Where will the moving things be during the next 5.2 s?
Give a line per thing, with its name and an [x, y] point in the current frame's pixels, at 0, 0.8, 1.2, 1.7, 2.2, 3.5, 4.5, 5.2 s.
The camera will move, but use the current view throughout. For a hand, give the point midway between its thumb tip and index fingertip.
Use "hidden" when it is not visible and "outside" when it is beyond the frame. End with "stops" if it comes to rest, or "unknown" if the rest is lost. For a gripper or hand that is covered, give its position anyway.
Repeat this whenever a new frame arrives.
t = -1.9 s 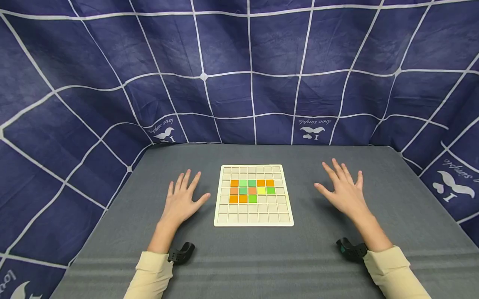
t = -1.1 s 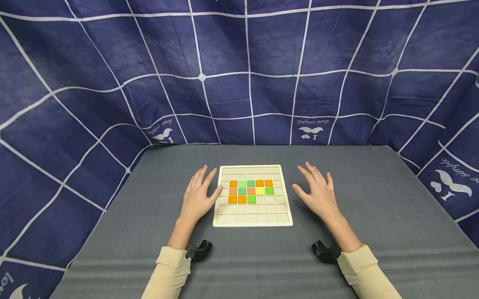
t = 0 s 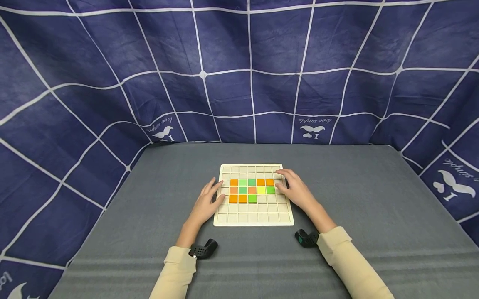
orange square tile: [269, 182] [269, 182] [270, 183] [270, 182] [270, 182] [298, 179] stops
right hand: [274, 179] [268, 182] [269, 183] [270, 182] [271, 182] [301, 175] [303, 176] [295, 175]

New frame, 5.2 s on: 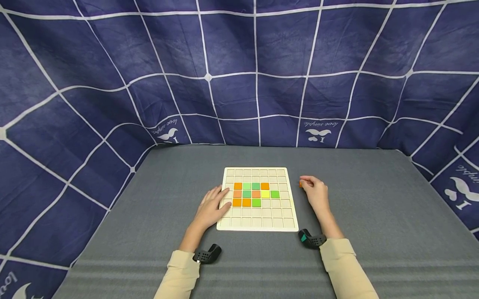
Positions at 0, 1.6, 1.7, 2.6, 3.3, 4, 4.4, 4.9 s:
orange square tile: [265, 186] [265, 186] [265, 187] [266, 186] [289, 181] [312, 180] [314, 182] [314, 184]
right hand: [300, 179] [263, 186] [263, 186] [265, 185] [290, 177] [315, 177] [318, 179] [318, 181]

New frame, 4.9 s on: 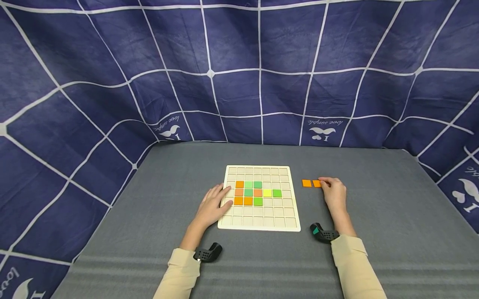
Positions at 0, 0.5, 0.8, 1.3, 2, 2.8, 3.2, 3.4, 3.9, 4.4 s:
teal green square tile: [257, 184] [257, 184] [257, 184] [257, 184] [257, 184] [257, 184] [258, 186] [257, 185] [257, 185] [268, 184]
right hand: [321, 181] [320, 180] [319, 179] [297, 180] [270, 188] [257, 185] [256, 185] [256, 185] [256, 185] [268, 183]

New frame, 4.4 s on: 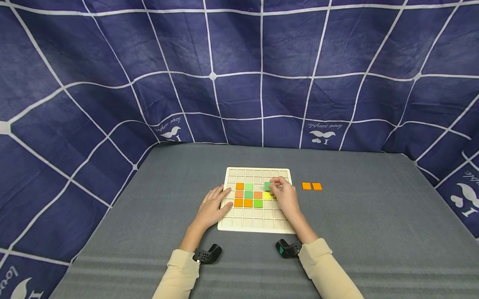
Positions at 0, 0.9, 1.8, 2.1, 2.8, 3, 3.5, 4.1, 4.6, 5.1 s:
teal green square tile: [269, 186] [314, 182] [329, 184] stops
right hand: [268, 185] [315, 178] [332, 182] [332, 182] [330, 184] [330, 184] [335, 182] [325, 173] [290, 180] [256, 186]

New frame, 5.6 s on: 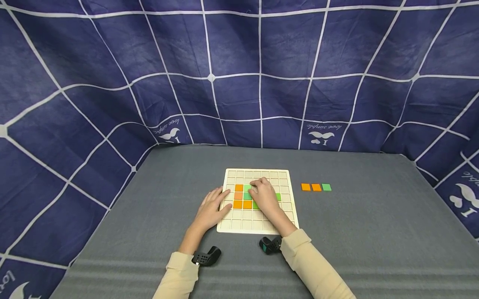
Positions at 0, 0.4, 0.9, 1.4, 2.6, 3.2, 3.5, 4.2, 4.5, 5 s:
light green square tile: [248, 188] [248, 188] [248, 188] [248, 188] [267, 186] [309, 177] [331, 177] [338, 186] stops
right hand: [247, 188] [247, 186] [246, 189] [245, 188] [266, 184] [312, 174] [334, 175] [344, 184] stops

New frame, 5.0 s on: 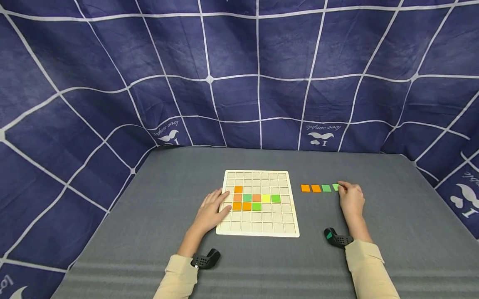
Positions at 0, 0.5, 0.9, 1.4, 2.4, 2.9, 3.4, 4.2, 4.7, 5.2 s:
orange square tile: [238, 189] [238, 189] [238, 189] [238, 189] [238, 189] [238, 189] [238, 190] [239, 189] [244, 189] [264, 191]
right hand: [342, 185] [344, 184] [345, 182] [320, 179] [250, 187] [237, 189] [235, 190] [235, 190] [242, 189] [263, 189]

